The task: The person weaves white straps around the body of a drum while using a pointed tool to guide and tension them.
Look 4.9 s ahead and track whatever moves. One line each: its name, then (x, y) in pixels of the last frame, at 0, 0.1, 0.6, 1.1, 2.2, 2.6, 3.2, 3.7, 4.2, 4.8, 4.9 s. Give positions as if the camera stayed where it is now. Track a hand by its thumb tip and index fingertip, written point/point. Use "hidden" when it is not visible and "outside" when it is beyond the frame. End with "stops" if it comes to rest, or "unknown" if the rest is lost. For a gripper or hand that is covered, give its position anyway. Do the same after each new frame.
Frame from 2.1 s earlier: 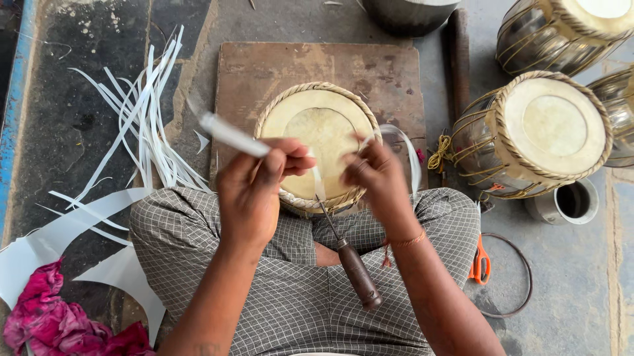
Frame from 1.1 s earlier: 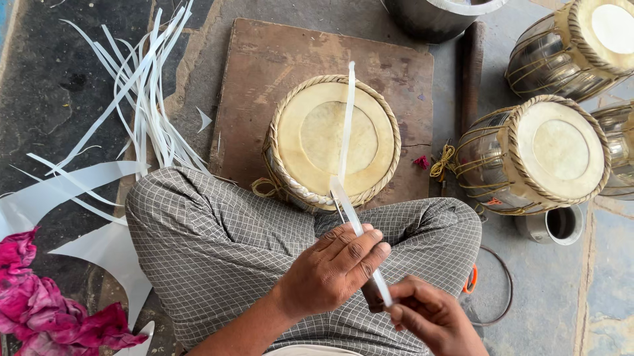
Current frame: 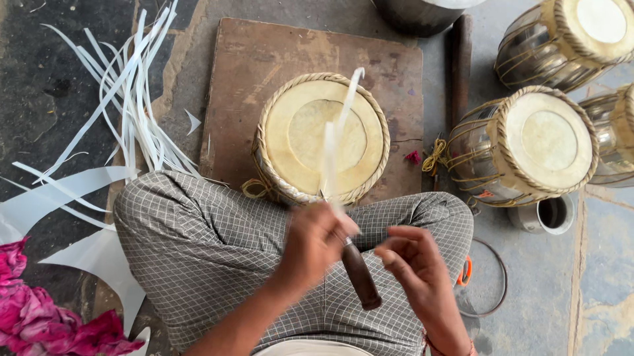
metal tabla drum with cream skin and braided rim: (321, 140) (321, 140) (322, 139) (324, 137) (324, 138) (324, 135) (327, 133) (332, 130) (318, 135) stops
white plastic strap: (330, 168) (318, 145) (315, 142) (317, 143) (330, 157) (324, 173) (329, 220) (323, 246) (309, 233) (370, 218) (346, 228)
awl with wooden handle: (358, 272) (358, 272) (350, 254) (350, 250) (365, 293) (371, 309) (371, 309) hidden hidden (519, 239) (549, 211)
left hand: (356, 231)/(349, 231) (320, 195)/(305, 195) (320, 189)/(306, 189) (320, 190)/(309, 191) (320, 197)/(315, 191) (317, 193)/(311, 183) (338, 180)/(327, 170) (337, 164)/(328, 161) (327, 174)/(315, 171) (312, 207)/(318, 188) (320, 208)/(320, 191)
right hand: (385, 257)/(390, 230) (363, 270)/(373, 227) (338, 278)/(344, 233) (337, 264)/(336, 232) (358, 315)/(357, 299) (343, 215)/(351, 213) (333, 209)/(330, 222) (340, 223)/(341, 243) (403, 301)/(412, 290) (549, 254)/(533, 229) (603, 213)/(577, 183)

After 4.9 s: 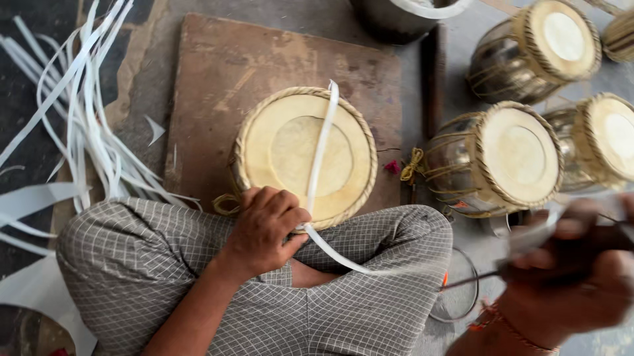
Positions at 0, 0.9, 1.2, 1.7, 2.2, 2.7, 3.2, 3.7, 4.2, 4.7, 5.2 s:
metal tabla drum with cream skin and braided rim: (305, 158) (292, 146) (290, 144) (291, 149) (292, 153) (290, 154) (287, 149) (292, 150) (297, 153) (298, 154) (307, 161)
white plastic strap: (332, 252) (310, 236) (310, 236) (310, 236) (310, 236) (310, 236) (310, 236) (310, 236) (310, 236) (310, 236) (382, 199)
awl with wooden handle: (560, 259) (291, 113) (246, 96) (351, 245) (336, 279) (314, 222) (363, 239) (364, 277) (360, 279) (338, 297) (364, 316)
left hand: (305, 238)/(306, 221) (317, 237)/(292, 218) (319, 231)/(294, 213) (318, 243)/(296, 221) (305, 241)/(299, 220) (307, 242)/(300, 221) (318, 257)/(294, 220) (301, 229)/(298, 219) (308, 236)/(304, 226) (302, 232)/(300, 222) (353, 220)/(352, 222)
right hand: (614, 263)/(581, 225) (322, 119)/(348, 102) (263, 128)/(259, 107) (364, 266)/(390, 259) (350, 333)/(359, 326) (356, 258)/(366, 238) (386, 282)/(357, 245) (370, 311)/(365, 268) (360, 313)/(354, 273) (348, 296)/(334, 269) (398, 256)/(367, 269)

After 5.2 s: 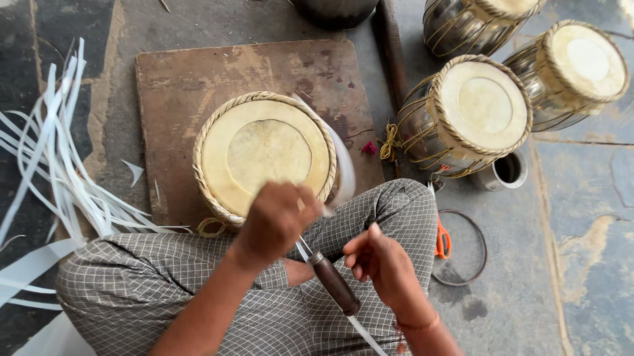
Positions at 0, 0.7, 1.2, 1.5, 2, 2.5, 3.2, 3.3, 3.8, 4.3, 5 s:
metal tabla drum with cream skin and braided rim: (266, 158) (266, 158) (266, 158) (266, 158) (266, 158) (267, 159) (275, 159) (276, 161) (273, 157) (270, 155) (279, 163)
white plastic strap: (342, 178) (325, 251) (307, 224) (302, 223) (265, 168) (267, 164) (288, 186) (284, 197) (285, 207) (341, 256) (298, 250)
awl with wooden handle: (332, 281) (332, 281) (332, 281) (332, 281) (332, 281) (328, 274) (354, 260) (389, 283) (324, 345) stops
left hand: (316, 204)/(314, 206) (287, 217)/(287, 211) (340, 273)/(334, 270) (348, 282)/(341, 271) (271, 212)/(260, 224) (272, 206)/(262, 216) (301, 220)/(288, 214) (290, 217)/(282, 215) (266, 228)/(272, 209) (275, 228)/(267, 213) (273, 234)/(270, 227)
right hand: (371, 228)/(346, 247) (359, 282)/(347, 287) (349, 284)/(341, 274) (351, 281)/(350, 271) (361, 264)/(358, 266) (330, 279)/(330, 250) (349, 275)/(344, 249) (382, 301)/(371, 272) (321, 269)/(324, 264) (506, 257)/(480, 269) (311, 258)/(313, 273)

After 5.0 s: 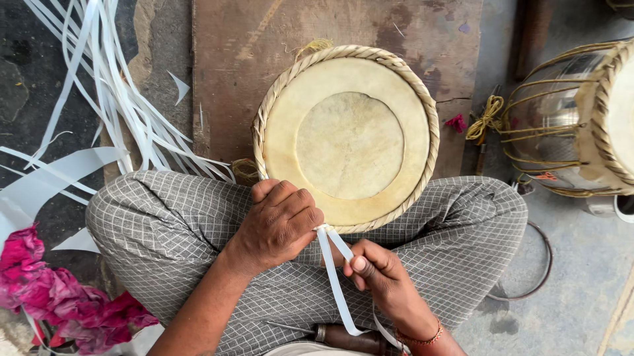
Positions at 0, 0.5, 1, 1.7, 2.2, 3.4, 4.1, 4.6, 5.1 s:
metal tabla drum with cream skin and braided rim: (346, 138) (349, 135) (348, 134) (330, 142) (323, 134) (304, 112) (315, 124) (307, 128) (315, 133)
white plastic strap: (342, 249) (336, 256) (341, 263) outside (331, 17) (389, 115) stops
awl with wooden handle: (342, 336) (342, 336) (342, 336) (338, 318) (403, 337) outside outside (363, 252) (339, 247)
left hand: (317, 223)/(317, 222) (314, 220)/(320, 218) (315, 222)/(331, 216) (360, 86)/(341, 92) (356, 96)/(343, 94) (343, 108)/(343, 87) (396, 140)/(379, 117) (377, 141)/(359, 109) (377, 147)/(357, 103)
right hand: (354, 260)/(351, 275) (349, 268)/(327, 271) (344, 294)/(337, 300) (367, 307)/(368, 299) (408, 341)/(390, 316) outside outside (410, 252)/(484, 274) (393, 199)/(455, 169)

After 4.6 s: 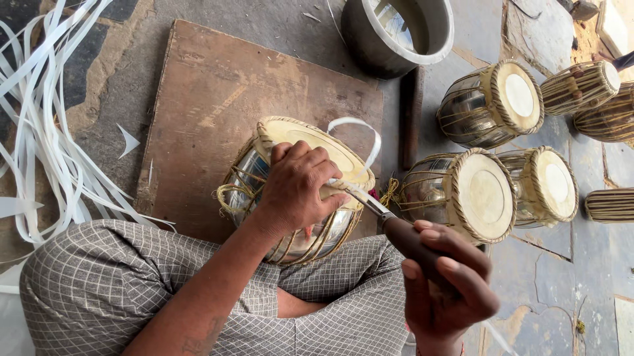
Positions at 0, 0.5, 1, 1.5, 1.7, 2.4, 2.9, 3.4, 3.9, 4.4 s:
metal tabla drum with cream skin and braided rim: (297, 190) (302, 193) (293, 186) (299, 186) (303, 188) (302, 185) (309, 193) (312, 206) (319, 231) (324, 234)
white plastic strap: (365, 196) (365, 196) (365, 196) (365, 196) (365, 196) (365, 196) (365, 196) (365, 196) (365, 196) (346, 309)
awl with wooden handle: (414, 245) (413, 225) (402, 184) (398, 253) (395, 257) (376, 230) (326, 255) (326, 246) (314, 259) (305, 266)
left hand: (348, 202)/(336, 179) (347, 206)/(334, 175) (342, 203)/(330, 172) (350, 210)/(328, 166) (354, 216)/(328, 169) (354, 199)/(326, 168) (338, 170)/(332, 171) (341, 193)/(331, 190) (346, 219)/(339, 213) (345, 246)/(352, 230)
right hand: (406, 262)/(454, 261) (398, 229)/(442, 207) (372, 161)/(403, 163) (393, 265)/(401, 246) (391, 269)/(399, 236) (372, 242)/(375, 209) (348, 250)/(323, 242) (322, 266)/(348, 230) (313, 297)/(344, 261) (357, 249)/(335, 247)

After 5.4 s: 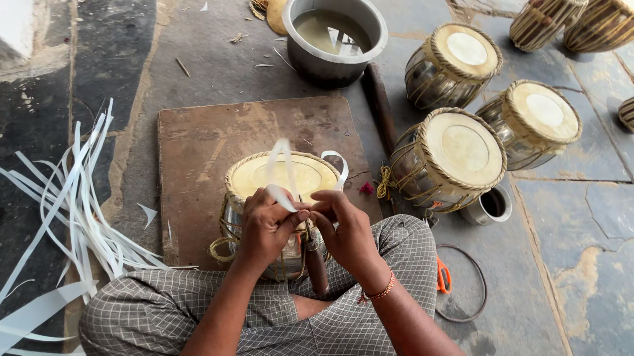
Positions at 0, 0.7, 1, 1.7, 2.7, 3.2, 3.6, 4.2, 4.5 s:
white plastic strap: (280, 183) (259, 168) (269, 175) (318, 268) (325, 233) (333, 248) (343, 252) stops
awl with wooden handle: (315, 265) (316, 261) (314, 260) outside (368, 354) (368, 354) outside (394, 236) (375, 185)
left hand: (310, 215)/(307, 205) (294, 192)/(286, 192) (307, 200)/(296, 199) (310, 217)/(305, 209) (300, 212)/(293, 197) (307, 213)/(297, 206) (305, 208)/(297, 192) (310, 217)/(302, 203) (305, 210)/(298, 199)
right hand: (311, 214)/(317, 197) (303, 271)/(317, 244) (300, 272)/(316, 241) (353, 355)/(356, 344) (353, 279)/(369, 280) (344, 310)/(358, 307) outside/(356, 347) (399, 253)/(409, 221) (401, 177)/(421, 161)

